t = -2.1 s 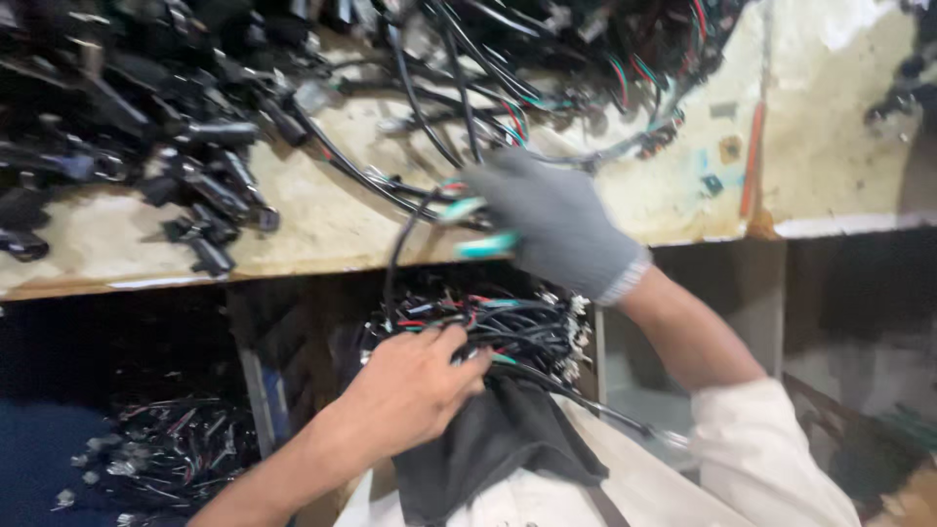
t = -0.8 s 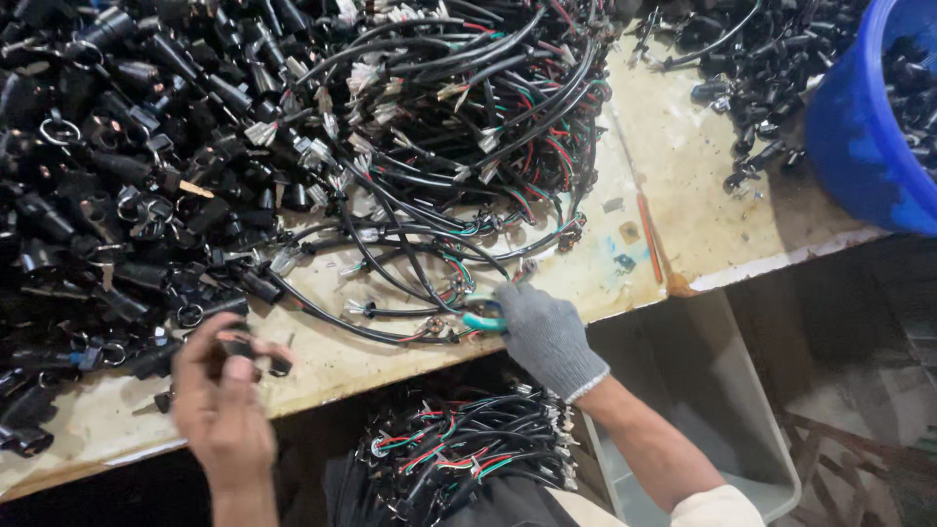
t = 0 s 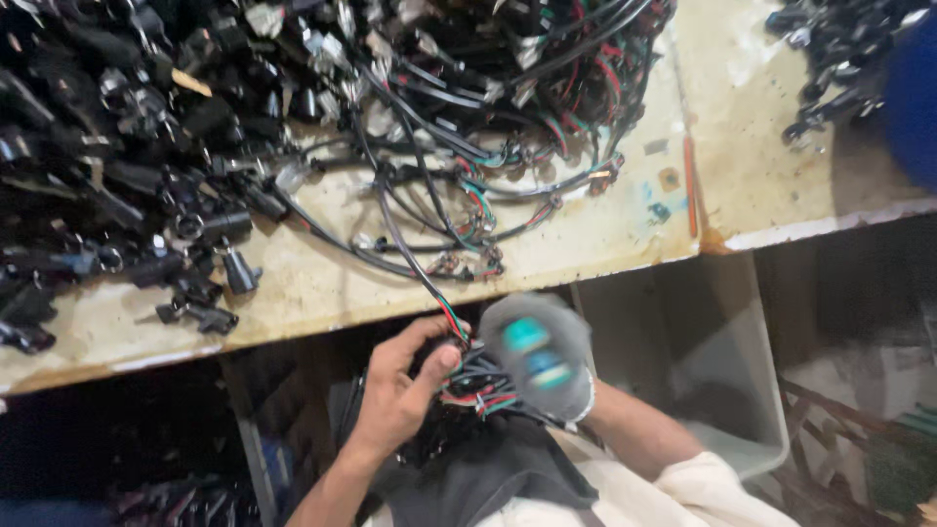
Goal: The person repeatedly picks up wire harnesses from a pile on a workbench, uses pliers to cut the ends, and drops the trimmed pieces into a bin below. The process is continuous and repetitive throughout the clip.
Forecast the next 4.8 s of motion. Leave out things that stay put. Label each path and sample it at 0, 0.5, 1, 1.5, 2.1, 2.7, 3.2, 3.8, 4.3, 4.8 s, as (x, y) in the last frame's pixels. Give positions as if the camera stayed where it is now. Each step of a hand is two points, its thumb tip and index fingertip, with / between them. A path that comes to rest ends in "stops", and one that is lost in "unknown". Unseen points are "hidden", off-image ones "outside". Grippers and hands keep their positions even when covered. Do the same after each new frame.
teal-handled pliers: (536, 353) (617, 355) (542, 245) (451, 279) (467, 277) (447, 271) (472, 387) (616, 328) (492, 289) (538, 256)
black wire harness: (406, 252) (395, 280) hidden hidden hidden hidden hidden hidden hidden hidden
black wire harness: (432, 247) (432, 247) (432, 247) (432, 247) (380, 232) (374, 227) (357, 291) (383, 301) hidden hidden
black wire harness: (366, 256) (366, 256) (366, 256) (366, 256) (366, 256) (366, 256) (366, 256) (366, 256) (384, 256) (454, 226)
black ignition lock: (239, 272) (239, 272) (239, 272) (238, 267) (489, 447) (419, 344) (431, 358) (447, 363) hidden hidden
left hand: (456, 354)/(460, 334) (465, 368)/(471, 353) (440, 398)/(483, 337) (262, 268)/(226, 254) (497, 509)/(525, 411) (412, 354)/(432, 328) (446, 351)/(455, 332) (458, 369)/(464, 347) (412, 411)/(414, 363) (388, 326)/(389, 287)
right hand: (474, 339)/(477, 326) (534, 369)/(544, 352) (508, 257)/(505, 233) (474, 267)/(456, 249) (493, 292)/(476, 264) (468, 262)/(463, 245) (466, 390)/(444, 362) (548, 354)/(547, 347) (497, 283)/(495, 258) (490, 298)/(485, 289)

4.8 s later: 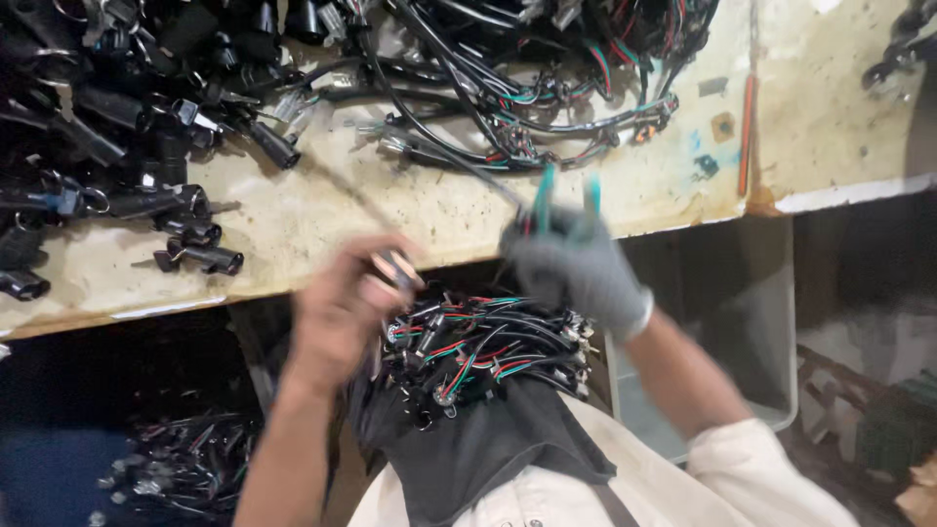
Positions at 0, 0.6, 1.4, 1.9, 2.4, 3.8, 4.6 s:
teal-handled pliers: (567, 209) (553, 271) (651, 283) (555, 284) (510, 285) (505, 374) (621, 131)
black wire harness: (476, 171) (483, 184) (419, 223) hidden hidden hidden hidden
black wire harness: hidden hidden hidden hidden (451, 123) (449, 193) hidden
black ignition lock: (392, 272) (457, 307) (387, 307) (370, 275) (372, 273) (463, 302) hidden
left hand: (401, 282)/(401, 238) (466, 315)/(459, 285) (412, 304)/(410, 298) (392, 255)/(381, 249) (390, 252)/(380, 246) (480, 304)/(486, 286) (471, 391)/(511, 347)
right hand: (511, 253)/(505, 244) (497, 301)/(489, 279) (598, 259)/(550, 256) unknown

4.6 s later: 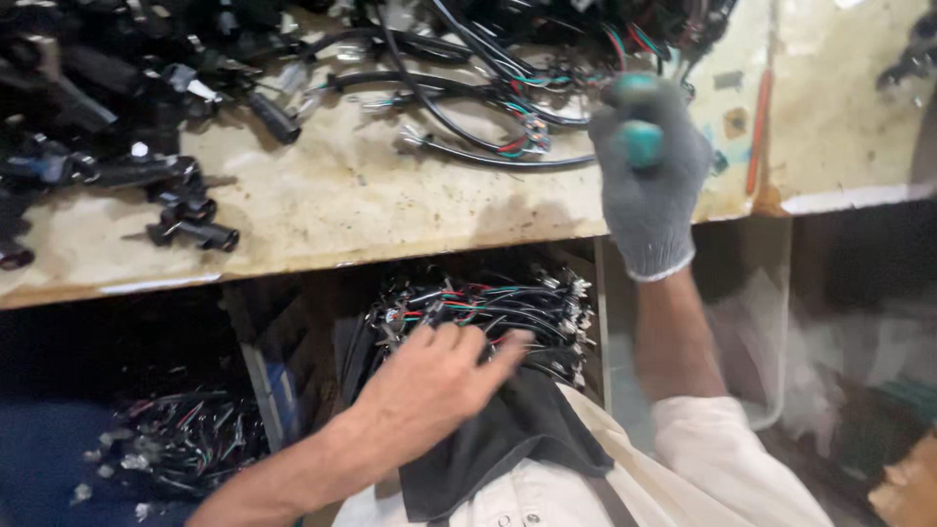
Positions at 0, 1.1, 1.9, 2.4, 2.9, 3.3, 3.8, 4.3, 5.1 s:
teal-handled pliers: (638, 120) (524, 236) (484, 371) (655, 280) (495, 258) (488, 222) (491, 392) (546, 345) (748, 124)
black wire harness: hidden (472, 168) (375, 300) (386, 302) hidden hidden hidden hidden hidden
black wire harness: hidden (451, 137) (451, 137) (451, 137) (443, 124) (455, 113) (359, 229) (383, 235) (428, 377)
black ignition lock: hidden (433, 267) (443, 296) (445, 323) hidden hidden hidden hidden hidden
black ignition lock: hidden (256, 115) (256, 115) (256, 115) (256, 115) (266, 113) (444, 313) (456, 306) (464, 334)
left hand: (471, 377)/(513, 335) (436, 281)/(439, 253) (461, 291)/(468, 276) (461, 321)/(468, 290) (434, 423)/(451, 382) (286, 124)/(244, 80) (466, 326)/(471, 282) (463, 309)/(479, 299) (488, 349)/(484, 275)
right hand: (581, 126)/(597, 110) (545, 236)/(549, 204) (484, 332)/(474, 314) (600, 298)/(581, 310) (508, 254)/(511, 228) (521, 221)/(515, 201) (511, 342)/(498, 329) (510, 339)/(507, 332) (658, 132)/(650, 128)

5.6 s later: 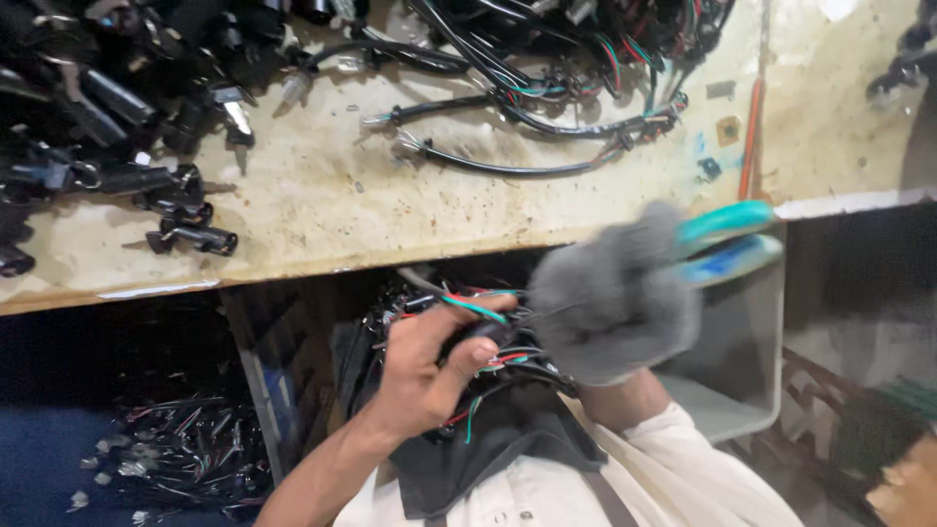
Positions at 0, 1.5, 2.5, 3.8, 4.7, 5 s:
teal-handled pliers: (703, 249) (491, 227) (505, 289) (526, 185) (714, 333) (645, 212)
black wire harness: hidden (424, 136) (420, 186) (522, 367) hidden hidden
black wire harness: hidden (514, 102) (514, 102) (488, 91) (409, 311) (405, 313)
black ignition lock: hidden (448, 262) (441, 302) hidden hidden hidden
black ignition lock: hidden hidden hidden hidden (457, 335) (509, 340)
left hand: (484, 345)/(489, 312) (440, 278)/(445, 249) (459, 301)/(452, 273) (245, 6)/outside (482, 329)/(478, 298) (535, 358)/(530, 283)
right hand: (630, 265)/(619, 268) (506, 231)/(500, 197) (490, 282)/(498, 262) (535, 189)/(543, 175) (642, 328)/(640, 321) (610, 264)/(604, 264)

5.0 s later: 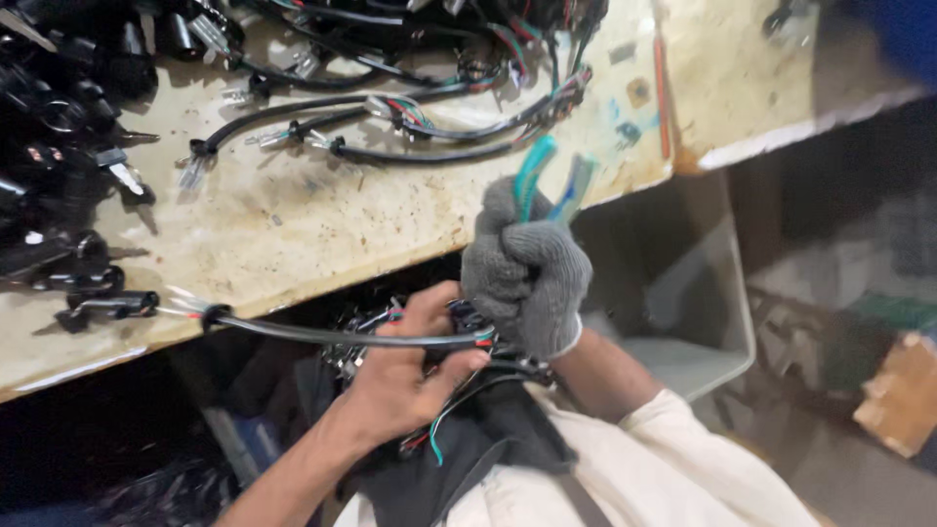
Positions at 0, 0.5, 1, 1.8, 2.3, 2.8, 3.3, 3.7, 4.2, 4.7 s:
teal-handled pliers: (552, 190) (573, 57) (572, 58) (479, 234) (517, 192) (452, 211) (439, 345) (646, 236) (465, 168) (446, 256)
black wire harness: (344, 338) (480, 360) hidden hidden hidden hidden hidden hidden hidden hidden
black wire harness: hidden hidden hidden hidden (420, 129) (420, 129) (346, 200) (282, 251) (532, 426) hidden
black wire harness: hidden hidden hidden hidden hidden hidden (273, 180) (273, 180) (273, 180) (369, 150)
black ignition lock: (454, 344) (387, 349) hidden hidden hidden hidden hidden hidden hidden hidden
black ignition lock: (120, 306) (120, 306) (120, 263) (378, 263) (375, 211) (360, 301) (359, 317) (365, 334) (349, 372) hidden
left hand: (484, 356)/(465, 282) (410, 393)/(416, 357) (153, 276)/(109, 253) (412, 266)/(391, 233) (393, 215)/(377, 178) (403, 300)/(394, 285) (400, 313)/(408, 278) (410, 335)/(413, 299) (394, 397)/(411, 336) (103, 250)/(108, 229)
right hand: (529, 249)/(526, 250) (584, 64)/(578, 39) (561, 84)/(574, 33) (472, 233)/(462, 212) (488, 188)/(499, 167) (467, 218)/(479, 195) (428, 341)/(413, 311) (466, 257)/(488, 276) (433, 194)/(424, 167) (453, 253)/(446, 229)

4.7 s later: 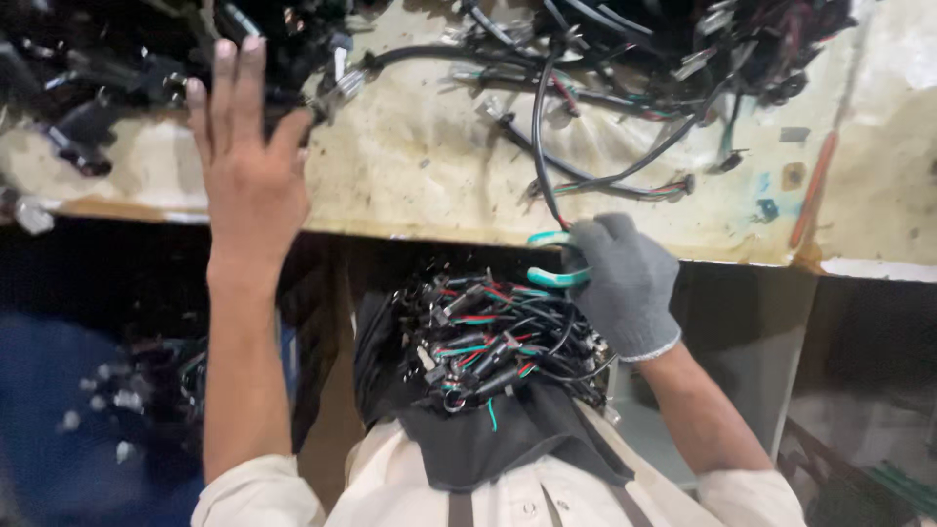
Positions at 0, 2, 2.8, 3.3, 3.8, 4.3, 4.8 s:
teal-handled pliers: (559, 259) (561, 268) (577, 233) (693, 250) (593, 266) (728, 300) (664, 202)
black wire harness: (454, 54) (521, 137) (488, 157) (557, 159) (418, 224) (421, 263) (543, 427)
black wire harness: (593, 181) (593, 181) (593, 181) (593, 181) (593, 181) (593, 181) (574, 177)
black ignition lock: hidden hidden hidden (489, 252) (495, 292) (487, 322) (469, 303)
left hand: (294, 134)/(306, 118) (464, 121)/(467, 98) unknown
right hand: (565, 259)/(573, 235) (566, 247)/(581, 219) (559, 236)/(587, 208) (613, 250)/(627, 246) (534, 305)/(533, 294) (665, 303)/(652, 307) (670, 206)/(673, 182)

